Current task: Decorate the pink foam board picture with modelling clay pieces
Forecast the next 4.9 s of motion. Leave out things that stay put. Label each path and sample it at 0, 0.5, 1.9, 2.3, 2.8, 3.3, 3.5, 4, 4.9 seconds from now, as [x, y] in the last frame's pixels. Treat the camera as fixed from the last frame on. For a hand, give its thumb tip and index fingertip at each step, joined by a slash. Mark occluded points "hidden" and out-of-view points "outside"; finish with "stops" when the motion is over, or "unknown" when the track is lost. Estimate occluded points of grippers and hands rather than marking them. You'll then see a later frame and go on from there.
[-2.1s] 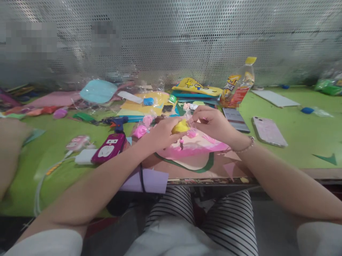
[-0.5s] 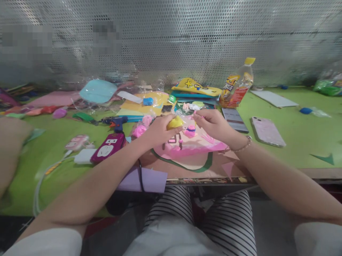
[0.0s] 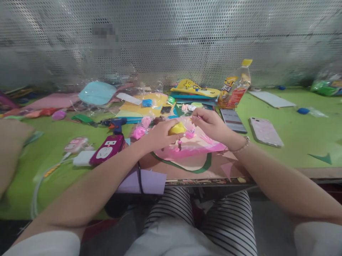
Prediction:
yellow clay in clear bag: [177, 129] [176, 127] [172, 131] [170, 127] [167, 121] [166, 120] [167, 121] stops
left hand: [184, 135]/[180, 129] [180, 134]/[178, 119] [184, 138]/[177, 122] [184, 132]/[175, 118] [180, 121]/[172, 122] [181, 117]/[171, 124] [181, 118]/[173, 125] [181, 118]/[171, 127] [182, 121]/[168, 127]
right hand: [192, 118]/[196, 125] [189, 120]/[191, 123] [188, 120]/[187, 124] [186, 123]/[183, 125] [187, 128]/[186, 125] [184, 130]/[187, 131] [184, 135]/[188, 133] [181, 141]/[179, 145] [176, 148]/[173, 150]

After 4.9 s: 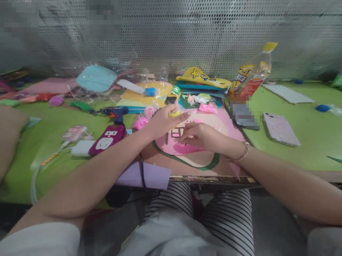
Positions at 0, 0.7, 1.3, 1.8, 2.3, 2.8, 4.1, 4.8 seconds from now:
yellow clay in clear bag: [175, 114] [175, 114] [174, 114] [174, 114] [174, 113] [174, 114] [177, 131] [180, 129]
left hand: [191, 113]/[174, 118] [191, 113]/[175, 118] [191, 113]/[177, 118] [190, 113]/[178, 118] [191, 113]/[177, 118] [191, 113]/[176, 118] [191, 116]/[188, 139] [186, 114]/[181, 125]
right hand: [181, 142]/[178, 143] [192, 138]/[180, 142] [195, 140]/[181, 145] [196, 141]/[183, 147] [196, 143]/[183, 148] [195, 143]/[183, 148] [189, 127]/[190, 126] [193, 119]/[193, 123]

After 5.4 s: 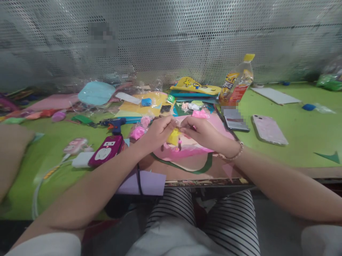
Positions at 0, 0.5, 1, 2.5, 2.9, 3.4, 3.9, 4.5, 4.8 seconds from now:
yellow clay in clear bag: [174, 137] [173, 140] [174, 139] [179, 127] [173, 110] stops
light pink clay in clear bag: [145, 122] [145, 122] [145, 122] hidden hidden hidden [171, 128] [176, 126] [174, 123]
left hand: [177, 122]/[174, 130] [178, 124]/[174, 133] [178, 123]/[172, 133] [163, 119]/[164, 122] [147, 126]/[145, 119] [147, 126]/[148, 121] [171, 133]/[171, 127] [172, 134]/[175, 127] [180, 129]/[178, 124]
right hand: [180, 130]/[184, 132] [181, 130]/[188, 136] [183, 130]/[185, 135] [187, 116]/[183, 119] [175, 100]/[178, 103] [184, 116]/[183, 116] [185, 123]/[181, 125] [184, 130]/[187, 133] [181, 129]/[186, 131]

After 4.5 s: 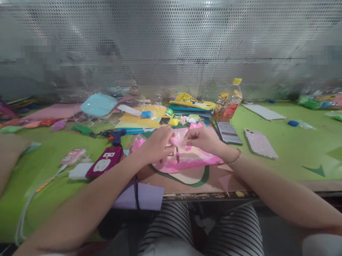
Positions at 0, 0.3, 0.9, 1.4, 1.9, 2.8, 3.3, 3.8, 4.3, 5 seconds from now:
left hand: [172, 146]/[175, 139] [179, 142]/[177, 136] [177, 137]/[172, 144] [177, 137]/[172, 144] [179, 139]/[174, 145] [179, 139]/[173, 145] [182, 144]/[178, 147] [182, 142]/[174, 150] [176, 138]/[169, 148] [176, 141]/[168, 150]
right hand: [183, 143]/[186, 145] [180, 142]/[184, 144] [181, 140]/[185, 148] [183, 138]/[187, 148] [183, 138]/[190, 147] [183, 140]/[187, 150] [187, 146]/[189, 152] [185, 146]/[187, 152] [185, 142]/[189, 149] [192, 137]/[199, 142]

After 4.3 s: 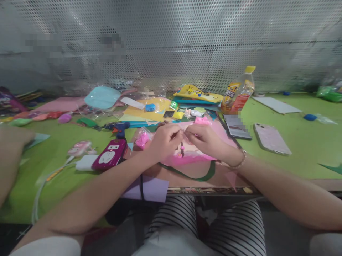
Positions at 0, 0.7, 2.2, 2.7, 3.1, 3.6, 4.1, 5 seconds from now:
light pink clay in clear bag: [182, 135] [184, 136] [181, 139] [177, 130] [165, 131] [152, 131] [141, 132] [141, 132]
left hand: [181, 131]/[173, 141] [181, 134]/[172, 143] [184, 144]/[179, 142] [180, 134]/[181, 125] [162, 132]/[161, 129] [152, 128]/[154, 117] [181, 131]/[186, 131] [185, 121]/[184, 123]
right hand: [191, 136]/[194, 143] [198, 130]/[205, 136] [189, 137]/[192, 141] [200, 115]/[201, 115] [196, 120]/[192, 121] [194, 125]/[190, 125] [188, 136]/[180, 136] [205, 107]/[196, 98]

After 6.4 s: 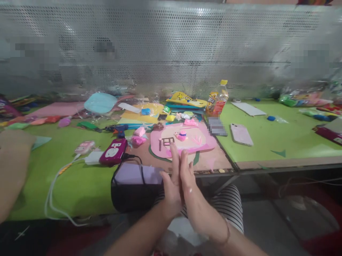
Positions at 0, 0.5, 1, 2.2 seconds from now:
right hand: [179, 181]/[188, 152] [176, 175]/[178, 149] [177, 164]/[177, 142] [178, 158]/[179, 136]

